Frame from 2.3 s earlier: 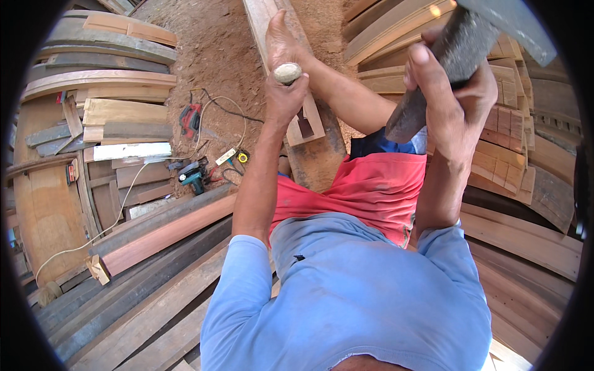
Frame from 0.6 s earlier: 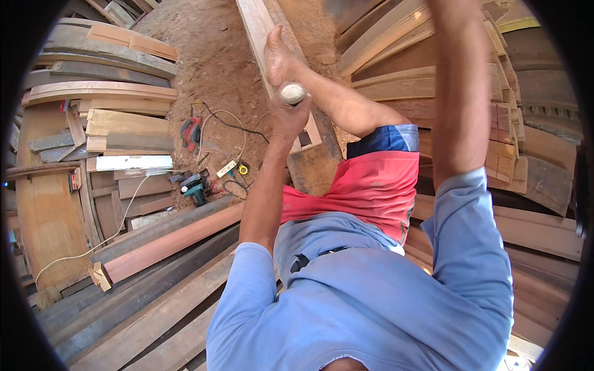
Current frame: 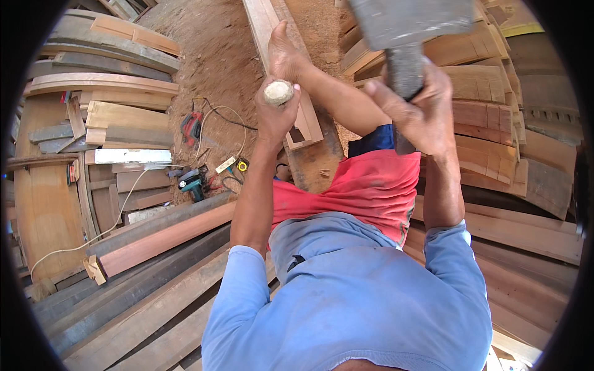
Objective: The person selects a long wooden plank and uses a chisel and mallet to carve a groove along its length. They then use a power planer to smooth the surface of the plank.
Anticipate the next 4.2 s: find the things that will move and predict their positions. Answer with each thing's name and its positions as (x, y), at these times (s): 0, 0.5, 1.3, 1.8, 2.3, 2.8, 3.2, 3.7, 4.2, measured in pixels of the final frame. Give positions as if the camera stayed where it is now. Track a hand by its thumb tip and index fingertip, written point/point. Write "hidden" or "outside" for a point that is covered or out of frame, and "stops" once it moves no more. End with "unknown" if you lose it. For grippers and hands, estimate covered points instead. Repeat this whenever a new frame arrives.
chisel with worn pale handle end: (278, 94) (274, 93) (284, 90) (284, 87) (281, 88) (289, 88) (297, 115) (288, 91) (286, 91)
dark wedge-headed mallet: (405, 56) (453, 60) (442, 41) (404, 15) (313, 71) (323, 74) (333, 78) (433, 56) (458, 70)
left hand: (297, 87)/(289, 91) (289, 85)/(283, 90) (300, 86)/(293, 88) (299, 86)/(294, 86) (300, 86)/(294, 85) (303, 88)/(298, 85) (313, 115)/(303, 114) (303, 88)/(296, 89) (302, 88)/(295, 88)
right hand: (372, 86)/(380, 74) (395, 79)/(407, 84) (385, 35)/(396, 41) (371, 27)/(382, 22) (342, 102)/(346, 84) unknown

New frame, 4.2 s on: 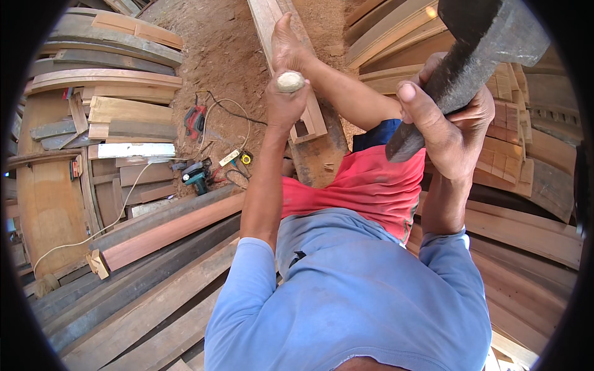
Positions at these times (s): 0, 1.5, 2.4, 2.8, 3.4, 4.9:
chisel with worn pale handle end: (290, 83) (301, 87) (306, 116) (288, 91) (287, 96) (285, 98)
dark wedge-headed mallet: (466, 65) hidden (336, 100) (454, 81) (473, 97) (464, 64)
left hand: (306, 81)/(299, 81) (316, 94)/(312, 88) (323, 113)/(316, 107) (308, 87)/(299, 89) (306, 93)/(297, 94) (303, 92)/(293, 97)
right hand: (405, 88)/(417, 89) outside (358, 137)/(358, 117) (395, 86)/(405, 70) (426, 87)/(436, 76) (406, 54)/(414, 60)

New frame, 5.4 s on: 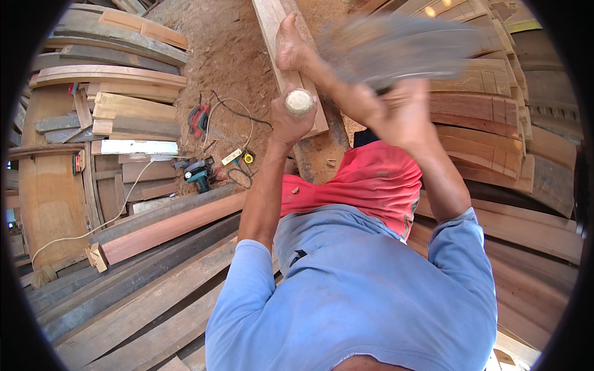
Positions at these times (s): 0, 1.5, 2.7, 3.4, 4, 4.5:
chisel with worn pale handle end: (299, 102) (291, 104) (301, 88) (305, 87) (311, 83) (288, 106)
dark wedge-headed mallet: (394, 60) (339, 70) (405, 56) (407, 36) (406, 24) (347, 65)
left hand: (315, 100)/(305, 97) (310, 98)/(301, 97) (319, 86)/(309, 85) (322, 87)/(313, 85) (326, 86)/(322, 83) (306, 102)/(298, 102)
right hand: (341, 85)/(353, 83) (344, 101)/(346, 85) (369, 71)/(368, 57) outside outside (344, 91)/(351, 78)

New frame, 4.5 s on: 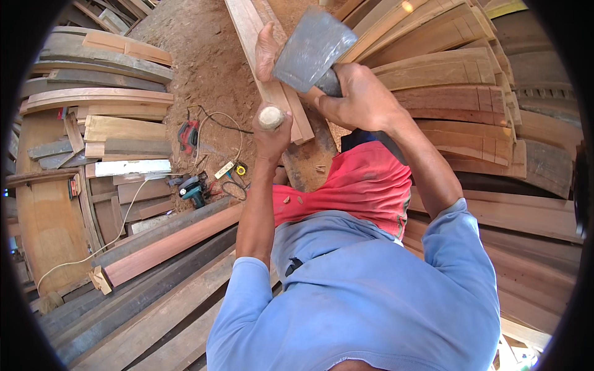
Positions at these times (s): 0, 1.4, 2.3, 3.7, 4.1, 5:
chisel with worn pale handle end: (271, 118) (286, 120) (289, 117) (279, 109) (282, 113) (289, 107)
dark wedge-headed mallet: (323, 72) (309, 93) (329, 74) (361, 65) (340, 70) (317, 24)
left hand: (289, 112)/(281, 113) (300, 113)/(293, 106) (304, 113)/(294, 110) (296, 101)/(288, 105) (301, 103)/(290, 101) (306, 101)/(297, 101)
right hand: (322, 100)/(328, 85) (319, 116)/(315, 90) (321, 110)/(333, 100) (343, 94)/(342, 76) (332, 103)/(336, 91) (304, 53)/(327, 40)

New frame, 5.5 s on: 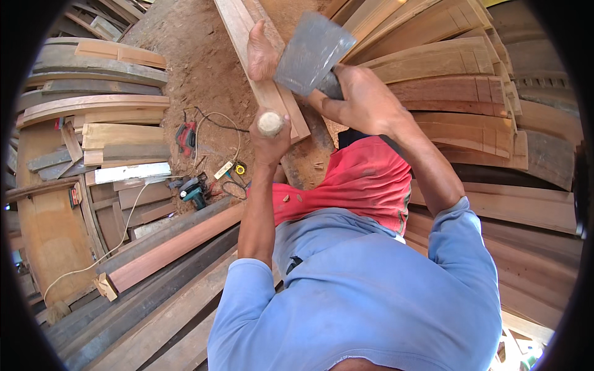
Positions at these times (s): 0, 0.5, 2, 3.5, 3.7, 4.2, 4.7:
chisel with worn pale handle end: (270, 123) (273, 110) (263, 113) (387, 160) (398, 159) (405, 146) (406, 148)
dark wedge-headed mallet: (321, 72) (332, 55) (342, 66) (400, 152) (413, 149) (416, 132) (417, 132)
long pale wooden plank: (244, 48) (244, 48) (244, 48) (256, 58) (238, 65) (248, 74) (251, 83)
left hand: (287, 113)/(280, 119) (293, 104)/(284, 102) (281, 104)/(272, 107) (295, 121)/(265, 117) (268, 130)/(257, 126) (282, 141)/(256, 135) (266, 149)/(250, 136)
right hand: (328, 99)/(330, 83) (321, 85)/(324, 71) (326, 97)/(336, 85) (389, 140)/(392, 140) (402, 139)/(403, 140) (409, 125)/(405, 130) (411, 127)/(406, 131)

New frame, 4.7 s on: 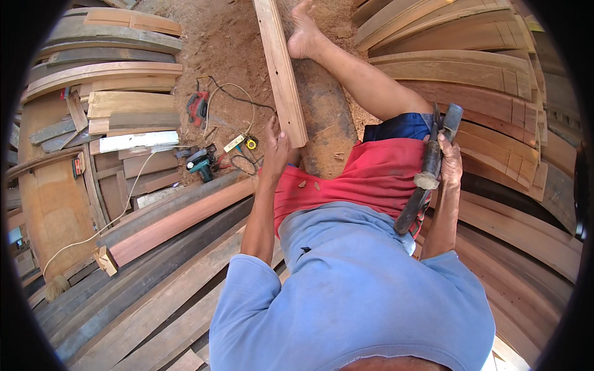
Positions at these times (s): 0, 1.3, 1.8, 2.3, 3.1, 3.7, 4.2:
chisel with worn pale handle end: (432, 153) (429, 155) (433, 152) (429, 152) (384, 186) (261, 123) (287, 108)
dark wedge-headed mallet: (445, 139) (443, 139) (447, 133) (445, 136) (386, 131) (483, 167) (492, 131)
left hand: (286, 132)/(268, 115) (284, 123)/(280, 119) (298, 134)/(275, 119) (275, 123)/(284, 124) (394, 178)/(406, 160) (284, 109)/(273, 114) (306, 96)/(295, 101)
right hand: (441, 133)/(434, 136) (437, 134)/(433, 139) (441, 131)/(437, 136) (438, 130)/(434, 137) (379, 134)/(373, 134) (429, 174)/(428, 162) (430, 137)/(430, 117)

